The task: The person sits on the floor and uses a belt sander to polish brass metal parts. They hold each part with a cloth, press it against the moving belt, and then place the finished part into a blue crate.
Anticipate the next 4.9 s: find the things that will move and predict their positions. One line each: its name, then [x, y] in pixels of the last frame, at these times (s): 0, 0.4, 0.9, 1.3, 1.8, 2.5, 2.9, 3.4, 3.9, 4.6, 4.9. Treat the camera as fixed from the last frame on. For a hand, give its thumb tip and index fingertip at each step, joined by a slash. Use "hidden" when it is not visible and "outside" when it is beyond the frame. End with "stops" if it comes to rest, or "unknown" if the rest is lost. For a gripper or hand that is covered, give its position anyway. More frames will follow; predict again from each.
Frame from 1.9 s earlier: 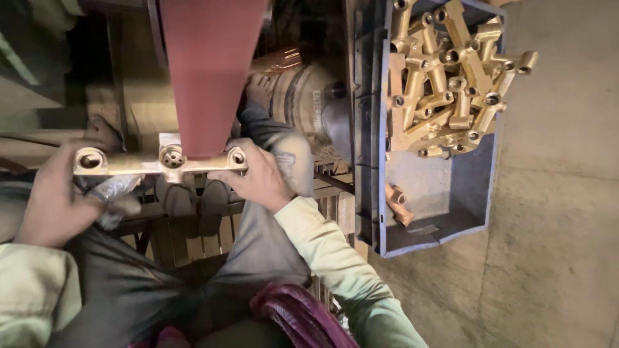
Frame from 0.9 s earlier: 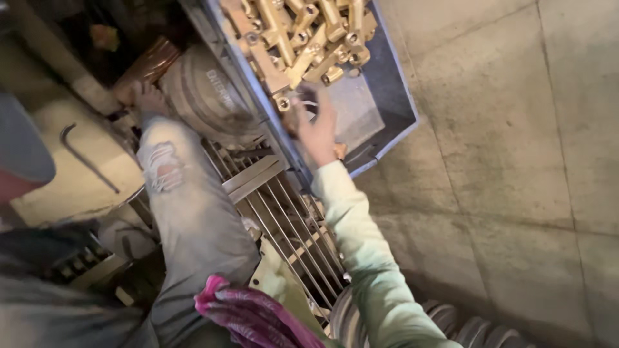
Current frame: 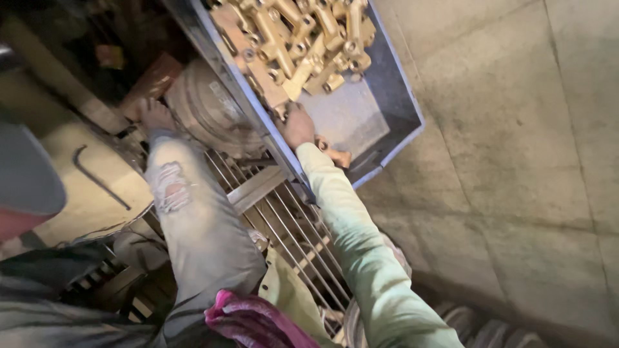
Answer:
brass faucet body: [303, 72] [318, 78] [342, 148] [215, 300] [122, 316] [114, 232] [108, 210] [121, 206] [146, 227] [139, 263] [108, 232]
crumpled silvery cloth: hidden hidden hidden [182, 312] [95, 324] [86, 251] [87, 240] [99, 240] [114, 249] [73, 293] [43, 279]
left hand: [87, 62]/[128, 43] [109, 82]/[135, 69] [120, 125]/[133, 115] [180, 309]/[178, 281] [106, 312]/[96, 296] [94, 243]/[95, 224] [90, 222]/[93, 214] [99, 229]/[103, 210] [123, 248]/[109, 241] [81, 289]/[78, 274] [43, 275]/[27, 253]
right hand: [278, 119]/[288, 105] [298, 115]/[312, 102] [374, 168]/[387, 136] [211, 229]/[184, 230] [151, 345]/[134, 288] [107, 208]/[110, 197] [95, 184]/[102, 186] [121, 192]/[110, 182] [161, 202]/[151, 202] [195, 221]/[169, 227] [172, 203]/[162, 195]

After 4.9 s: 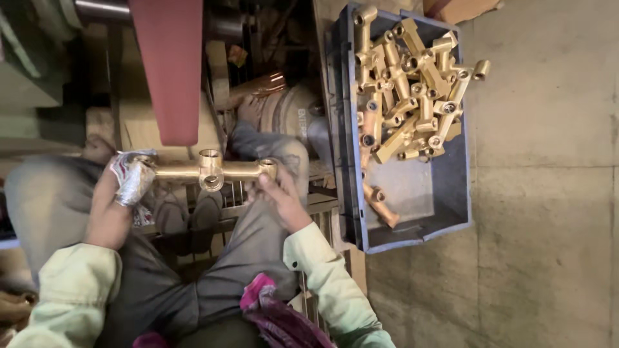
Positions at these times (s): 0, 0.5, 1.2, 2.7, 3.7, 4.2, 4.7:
brass faucet body: [208, 172] [206, 157] [203, 167] [139, 176] [227, 259] [212, 181] [197, 160]
crumpled silvery cloth: [134, 182] [154, 168] [167, 182] [85, 195] [159, 253] [141, 195] [136, 175]
left hand: [140, 178]/[134, 156] [146, 148]/[157, 142] [158, 161]/[171, 153] [123, 197]/[70, 172] [167, 242]/[178, 228] [149, 187]/[150, 170] [131, 154]/[138, 147]
right hand: [263, 176]/[254, 167] [252, 155]/[254, 149] [217, 176]/[237, 169] [197, 164]/[175, 160] [259, 251]/[231, 267] [265, 178]/[258, 178] [248, 158]/[245, 156]

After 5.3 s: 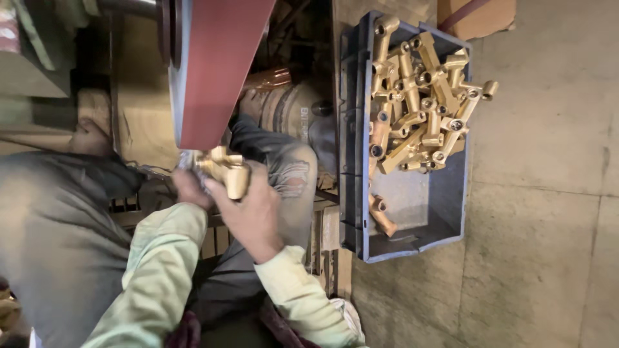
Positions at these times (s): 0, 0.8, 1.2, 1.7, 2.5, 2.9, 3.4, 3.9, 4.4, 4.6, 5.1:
brass faucet body: [219, 168] [164, 165] [164, 168] [171, 207] [222, 200] [220, 180] [219, 163] [216, 168] [214, 173] [215, 172] [219, 217]
crumpled silvery cloth: [190, 164] [87, 176] [113, 180] [97, 249] [180, 205] [182, 195] [182, 192] [181, 191] [181, 190] [181, 190] [180, 222]
left hand: [172, 156]/[185, 153] [91, 162]/[95, 150] [136, 174]/[110, 159] [85, 239]/[96, 211] [198, 208]/[196, 189] [200, 184]/[197, 173] [195, 185]/[196, 168] [197, 181]/[195, 171] [194, 179]/[196, 166] [189, 182]/[195, 163] [196, 219]/[194, 202]
right hand: [212, 185]/[242, 165] [229, 156]/[217, 155] [225, 149]/[206, 157] [235, 204]/[210, 192] [223, 222]/[231, 167] [223, 193]/[223, 143] [214, 190]/[226, 170] [218, 171]/[210, 162] [219, 148]/[217, 179] [219, 145]/[219, 168] [230, 190]/[211, 184]

